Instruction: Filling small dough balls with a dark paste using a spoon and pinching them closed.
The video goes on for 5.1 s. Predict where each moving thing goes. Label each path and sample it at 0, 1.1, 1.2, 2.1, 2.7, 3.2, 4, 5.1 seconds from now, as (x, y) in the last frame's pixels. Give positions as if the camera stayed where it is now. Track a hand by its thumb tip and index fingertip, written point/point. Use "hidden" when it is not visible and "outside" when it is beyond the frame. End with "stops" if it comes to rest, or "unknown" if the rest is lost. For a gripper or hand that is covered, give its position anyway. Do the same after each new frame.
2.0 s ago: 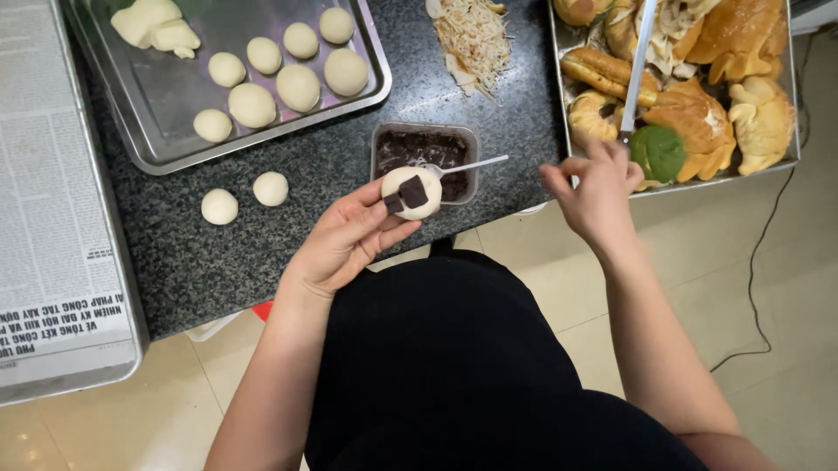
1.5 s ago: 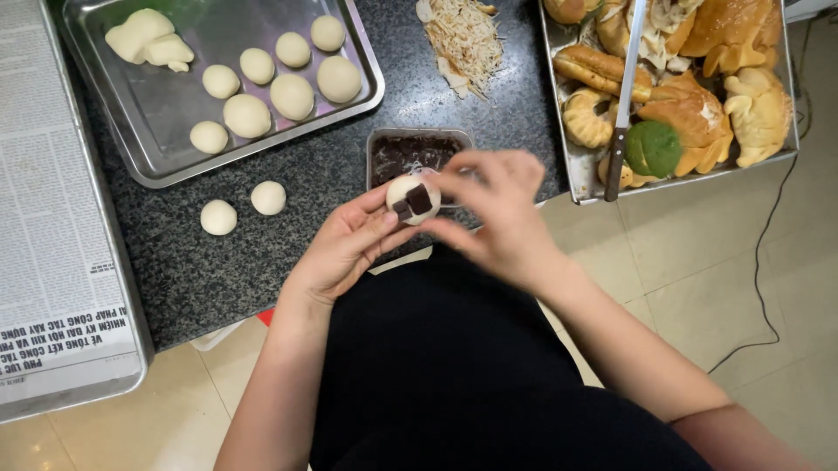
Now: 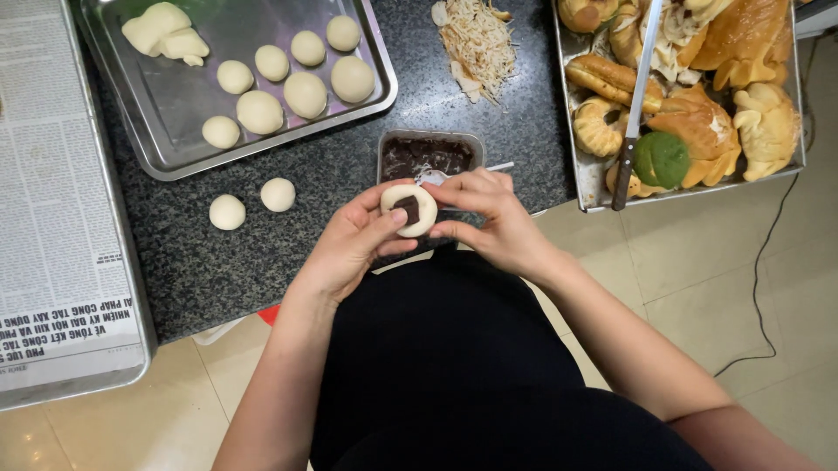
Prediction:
small dough ball: (409, 209) (414, 219) (412, 220) (426, 203) (410, 209) (407, 216) (408, 207) (405, 203)
left hand: (402, 211)/(413, 185) (414, 226)/(399, 154) (414, 225)/(400, 159) (394, 200)/(398, 165) (386, 179)/(426, 181) (391, 176)/(431, 199) (385, 174)/(428, 196) (366, 166)/(424, 202)
right hand: (433, 238)/(424, 191) (430, 239)/(420, 198) (429, 238)/(424, 212) (440, 208)/(451, 203) (421, 227)/(436, 213) (411, 231)/(414, 212) (415, 218)/(423, 189) (415, 203)/(428, 193)

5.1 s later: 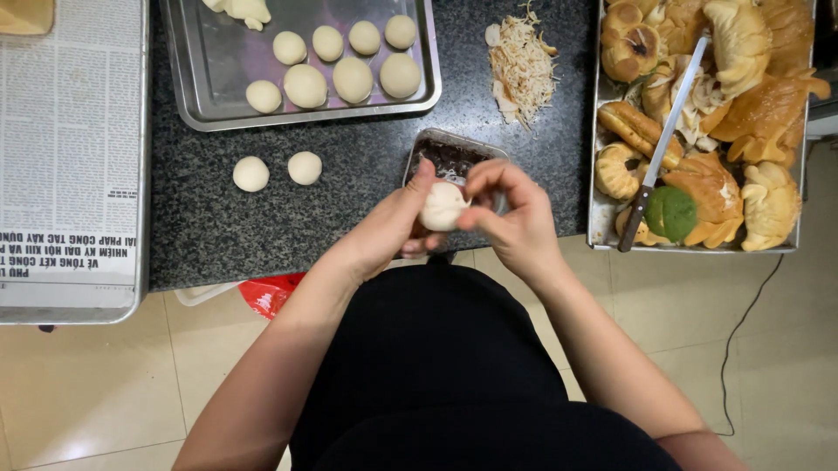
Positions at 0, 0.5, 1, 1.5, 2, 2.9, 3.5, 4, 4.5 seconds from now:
small dough ball: (443, 207) (425, 222) (408, 234) (244, 217) (254, 219) (270, 222) stops
small dough ball: (263, 96) (263, 96) (263, 96) (263, 96) (263, 96) (376, 194) hidden hidden (388, 201)
white plastic spoon: (514, 188) (514, 188) (514, 188) (514, 188) (514, 188) (507, 189) (541, 182) (563, 184) (576, 187)
plastic tub of dark paste: (456, 170) (456, 170) (456, 170) (444, 183) (440, 186) (499, 187) stops
left hand: (420, 163)/(462, 209) (413, 164)/(440, 235) (437, 234)/(426, 250) (272, 207)/(228, 195) (259, 152)/(206, 124) (388, 197)/(377, 176) (430, 186)/(419, 145) (432, 185)/(417, 141) (398, 191)/(381, 162)
right hand: (457, 207)/(470, 200) (444, 223)/(448, 223) (416, 248)/(433, 201) (423, 215)/(435, 190) (437, 207)/(449, 193) (510, 211)/(520, 195) (552, 189)/(548, 182) (564, 194)/(558, 189) (575, 194)/(568, 191)

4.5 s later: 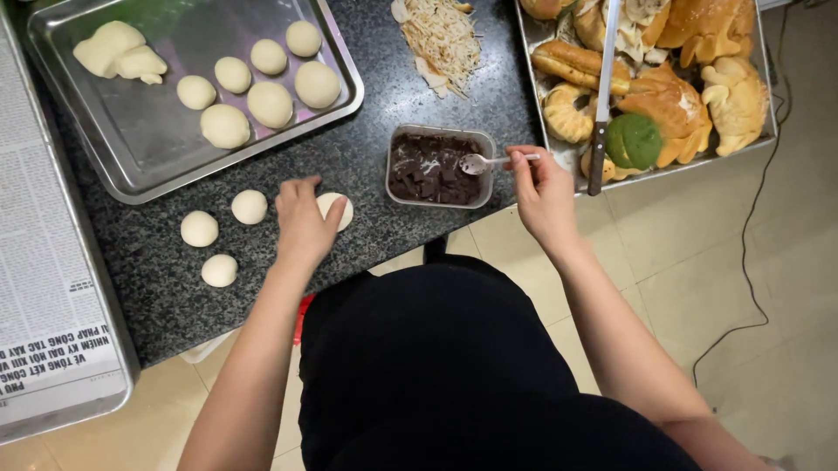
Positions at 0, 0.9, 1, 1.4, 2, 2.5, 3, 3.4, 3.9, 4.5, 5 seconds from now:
small dough ball: (335, 211) (348, 215) (348, 215) (354, 215) (380, 197) (375, 194) (362, 194) (364, 197) (361, 199) (366, 200) (368, 194)
white plastic spoon: (498, 160) (483, 162) (487, 164) (473, 170) (460, 164) (443, 180) (482, 156) (466, 159) (455, 163) (458, 152) (432, 173)
left hand: (340, 199)/(314, 173) (364, 233)/(347, 207) (352, 221)/(330, 195) (362, 222)/(345, 209) (352, 182)/(373, 180) (384, 195)/(374, 173) (364, 194)/(360, 174) (360, 197)/(365, 179) (353, 194)/(364, 183) (351, 203)/(363, 179) (388, 198)/(372, 173)
right hand: (515, 156)/(509, 153) (502, 158)/(492, 157) (505, 158)/(497, 156) (487, 163)/(480, 164) (496, 147)/(479, 152) (459, 175)/(451, 169) (500, 147)/(490, 145) (479, 147)/(472, 150) (468, 150)/(461, 156) (487, 132)/(474, 139) (451, 163)/(442, 163)

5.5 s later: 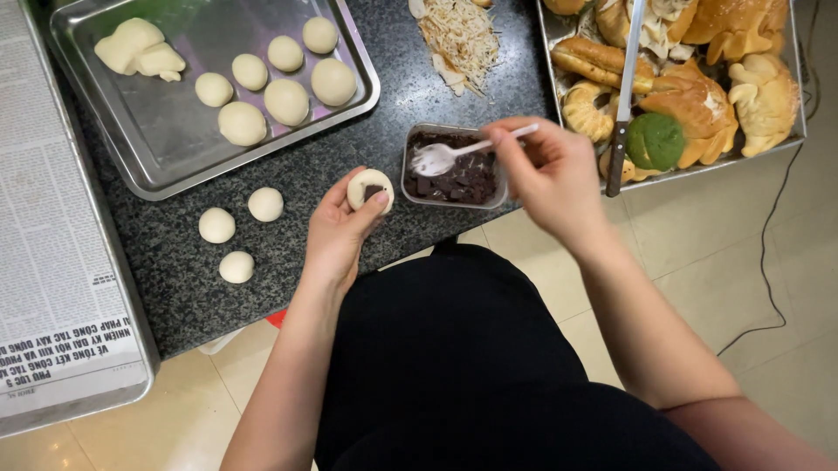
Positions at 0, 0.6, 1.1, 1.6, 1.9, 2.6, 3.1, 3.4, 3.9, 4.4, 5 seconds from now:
small dough ball: (371, 192) (382, 196) (406, 211) (406, 222) (405, 223) (403, 226) (406, 209) (407, 207) (401, 206) (403, 210) (393, 228)
white plastic spoon: (471, 148) (498, 151) (492, 148) stops
left hand: (382, 196)/(366, 170) (374, 199)/(376, 170) (397, 214)/(406, 183) (407, 226)/(410, 196) (409, 233)/(395, 178) (406, 231)/(397, 169) (385, 195)/(377, 163) (372, 186)/(376, 160) (378, 181)/(410, 179) (392, 185)/(419, 201) (376, 173)/(410, 221)
right hand: (497, 136)/(486, 134) (520, 153)/(533, 136) (427, 232)/(413, 190) (420, 236)/(423, 217) (422, 238)/(418, 216) (415, 242)/(422, 226) (416, 228)/(417, 190) (424, 219)/(431, 208) (409, 226)/(405, 191) (403, 226)/(408, 190) (401, 236)/(390, 205)

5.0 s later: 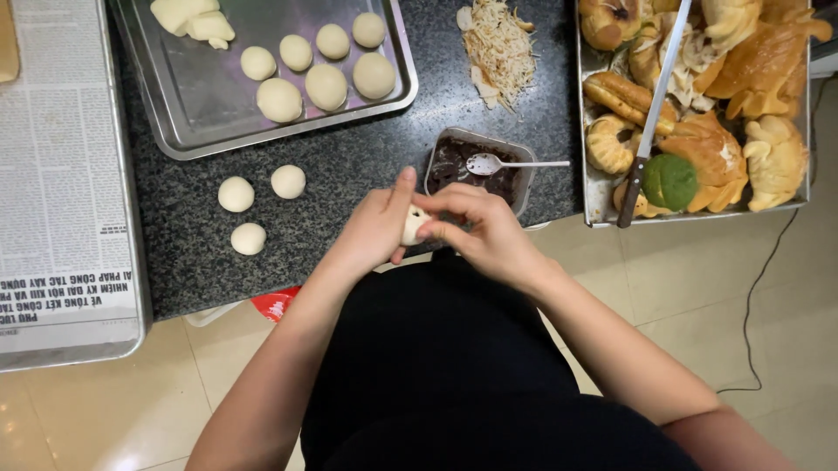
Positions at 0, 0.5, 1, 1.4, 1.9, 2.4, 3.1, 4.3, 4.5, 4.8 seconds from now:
small dough ball: (415, 225) (410, 204) (393, 214) (388, 221) (331, 209) (310, 216) (282, 225) stops
plastic tub of dark paste: (479, 174) (479, 174) (479, 174) (479, 174) (479, 174) (468, 173) (497, 169) (504, 165) stops
left hand: (407, 169)/(430, 221) (387, 157)/(437, 201) (374, 149)/(416, 227) (394, 160)/(421, 219) (358, 197)/(332, 191) (320, 204)/(280, 197) (285, 113)/(250, 83) (398, 178)/(372, 149) (406, 176)/(384, 135) (419, 187)/(399, 139)
right hand: (423, 234)/(416, 202) (437, 210)/(436, 172) (410, 216)/(422, 207) (405, 224)/(414, 211) (389, 246)/(405, 193) (427, 215)/(438, 192) (450, 209)/(465, 184) (555, 177)/(593, 165) (559, 167)/(579, 153) (540, 166)/(537, 161)

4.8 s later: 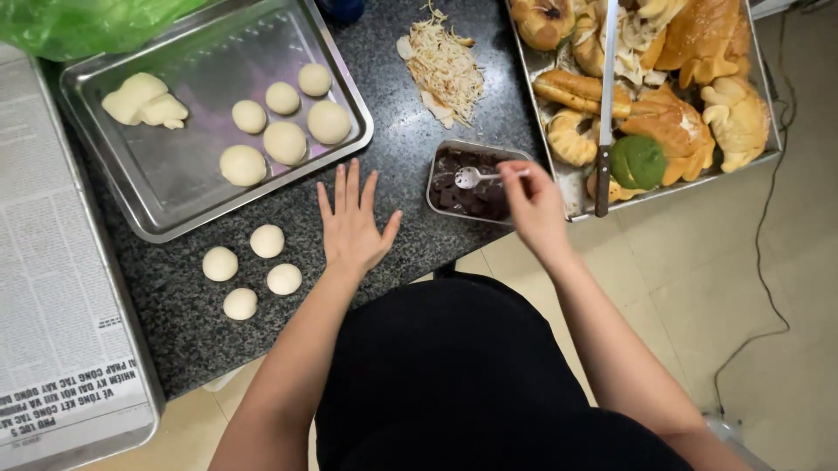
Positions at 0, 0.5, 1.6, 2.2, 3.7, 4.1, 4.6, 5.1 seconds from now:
small dough ball: hidden (343, 231) (369, 229) (384, 214) (381, 216) (379, 215) (389, 217) (397, 206)
white plastic spoon: (492, 175) (506, 176) (477, 181) (469, 184) (452, 187) (456, 187) (486, 179) (487, 181)
left hand: (399, 213)/(371, 171) (345, 237)/(327, 207) (376, 235)/(365, 227) (381, 210)/(394, 208) (378, 213)/(389, 206) (376, 212)/(385, 202) (380, 209)/(393, 207) (385, 215)/(394, 189)
right hand: (509, 171)/(506, 166) (516, 173)/(508, 168) (483, 169)/(476, 173) (472, 174)/(464, 179) (450, 182)/(445, 183) (460, 171)/(454, 178) (495, 161)/(484, 169) (499, 166)/(483, 169)

